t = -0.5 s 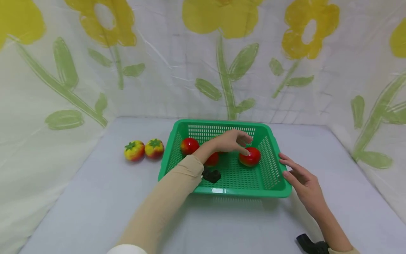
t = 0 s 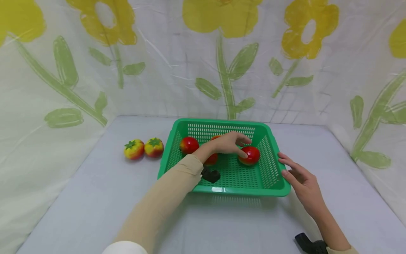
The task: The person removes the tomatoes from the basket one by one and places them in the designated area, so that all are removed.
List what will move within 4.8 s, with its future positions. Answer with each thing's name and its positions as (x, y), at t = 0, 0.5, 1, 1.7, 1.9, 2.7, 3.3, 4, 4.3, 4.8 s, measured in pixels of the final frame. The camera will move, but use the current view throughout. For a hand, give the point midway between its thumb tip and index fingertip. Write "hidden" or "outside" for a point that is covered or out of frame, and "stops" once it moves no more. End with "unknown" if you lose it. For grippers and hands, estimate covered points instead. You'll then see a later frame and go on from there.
red and yellow tomato: (249, 156) (250, 156) (251, 157) (252, 159) (252, 160) stops
left hand: (246, 150) (246, 153) (246, 155) (247, 156) (248, 157) (249, 158) stops

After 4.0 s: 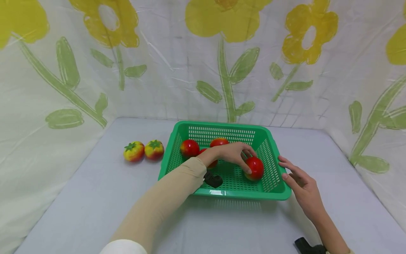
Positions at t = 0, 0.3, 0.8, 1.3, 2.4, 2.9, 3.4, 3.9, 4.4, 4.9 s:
red and yellow tomato: (254, 169) (253, 169) (253, 166) (253, 164) (253, 154) (238, 144) (214, 140) (193, 133) (176, 136) (160, 138)
left hand: (251, 165) (251, 165) (252, 163) (252, 161) (256, 152) (240, 143) (216, 139) (196, 131) (177, 134) (160, 135)

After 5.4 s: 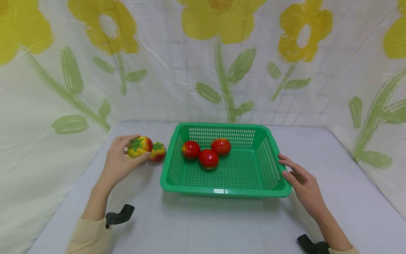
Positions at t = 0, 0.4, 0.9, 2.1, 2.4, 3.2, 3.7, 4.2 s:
red and yellow tomato: (140, 148) (126, 151) (115, 155) (113, 160) (115, 159) (115, 157) (115, 156) (118, 155)
left hand: (142, 145) (127, 148) (112, 150) (109, 157) (106, 157) (106, 156) stops

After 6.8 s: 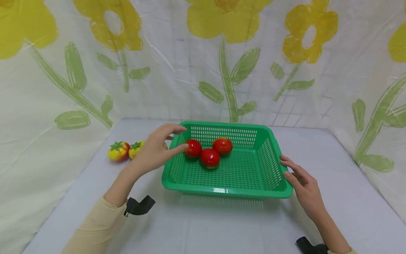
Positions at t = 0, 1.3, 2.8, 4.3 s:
left hand: (184, 140) (225, 135) (225, 147) (227, 144)

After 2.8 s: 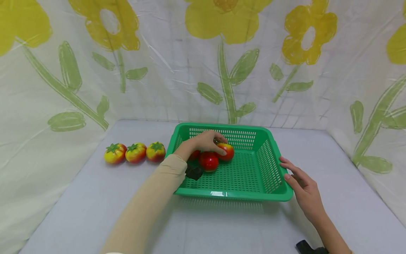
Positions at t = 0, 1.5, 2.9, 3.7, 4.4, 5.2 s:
red and yellow tomato: (225, 152) (226, 150) (228, 147) (229, 143) (230, 140) (230, 133)
left hand: (224, 148) (226, 146) (228, 144) (229, 141) (229, 139) (228, 131)

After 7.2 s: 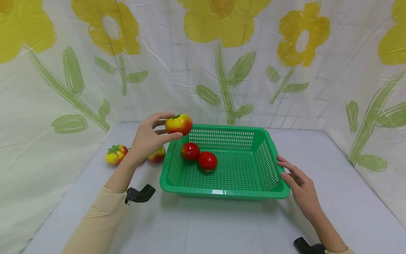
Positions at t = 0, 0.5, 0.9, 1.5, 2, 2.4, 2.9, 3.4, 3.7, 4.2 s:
red and yellow tomato: (179, 126) (141, 146) (135, 159) (143, 171) (145, 173) (146, 174) (145, 172) (145, 171) (144, 170) (149, 171)
left hand: (175, 125) (136, 145) (131, 160) (140, 171) (141, 174) (141, 173) (141, 172) stops

